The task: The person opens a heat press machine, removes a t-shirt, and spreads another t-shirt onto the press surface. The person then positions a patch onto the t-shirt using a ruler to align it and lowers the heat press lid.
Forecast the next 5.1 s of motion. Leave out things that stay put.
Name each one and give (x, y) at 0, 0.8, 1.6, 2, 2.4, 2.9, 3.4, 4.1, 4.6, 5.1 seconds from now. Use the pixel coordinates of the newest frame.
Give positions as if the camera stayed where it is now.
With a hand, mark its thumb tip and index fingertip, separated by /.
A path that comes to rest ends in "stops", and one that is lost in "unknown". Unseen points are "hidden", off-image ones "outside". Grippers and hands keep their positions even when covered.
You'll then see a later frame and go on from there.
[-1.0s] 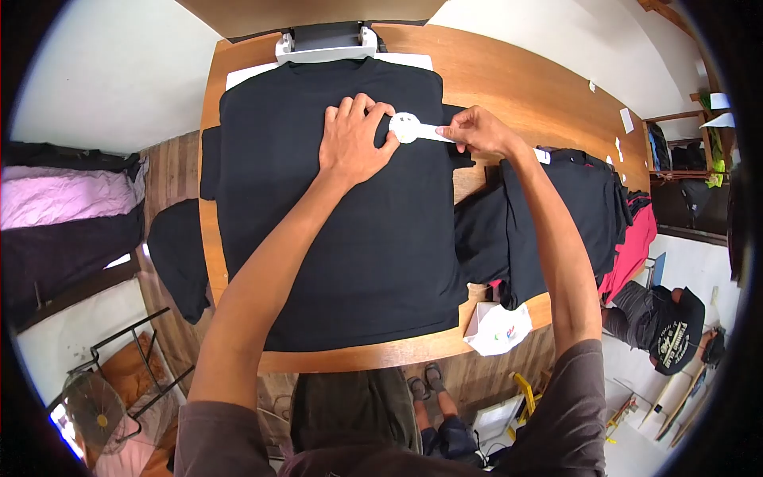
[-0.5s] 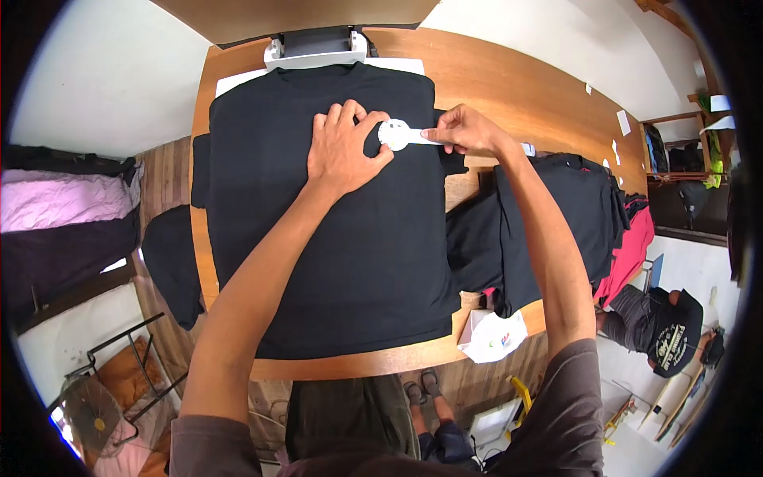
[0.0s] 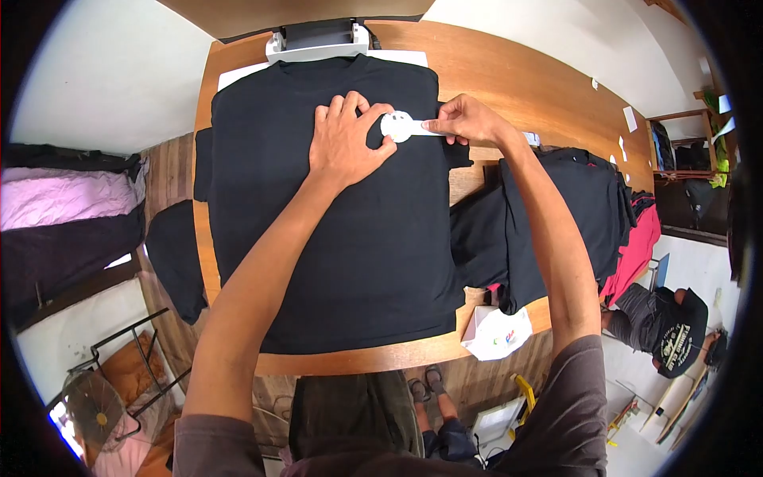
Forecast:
long metal ruler: (458, 130) (457, 130) (457, 130) (457, 131) (457, 189) (395, 211) (396, 205) (395, 206) (397, 204) (400, 213)
right hand: (423, 127)/(446, 138) (422, 127)/(445, 137) (423, 126)/(445, 135) (422, 127)/(444, 135) (455, 174)/(452, 163) (388, 187)/(395, 148) (386, 188)/(394, 152) (386, 191)/(389, 161) (387, 184)/(391, 162) (400, 180)/(408, 176)

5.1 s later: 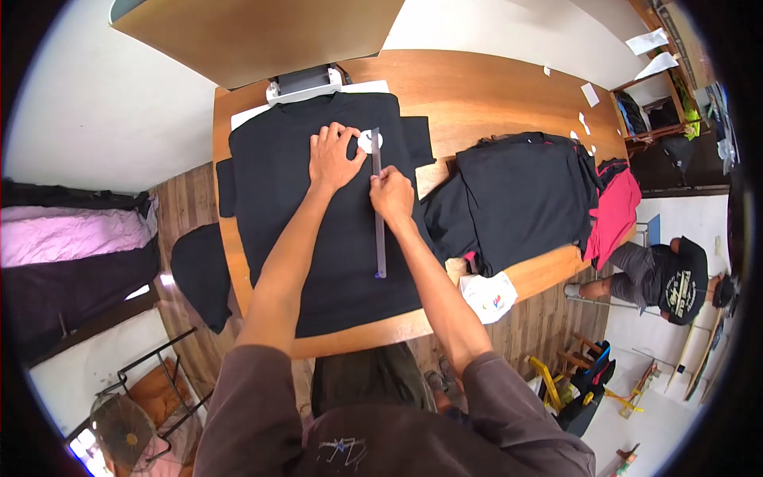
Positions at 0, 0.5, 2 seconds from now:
long metal ruler: (379, 203) (503, 325) (483, 314)
left hand: (358, 149)/(356, 135) (360, 146)/(357, 133) (249, 349)/(250, 343)
right hand: (376, 180)/(382, 177) (521, 315)/(519, 319) (510, 248)/(510, 244)

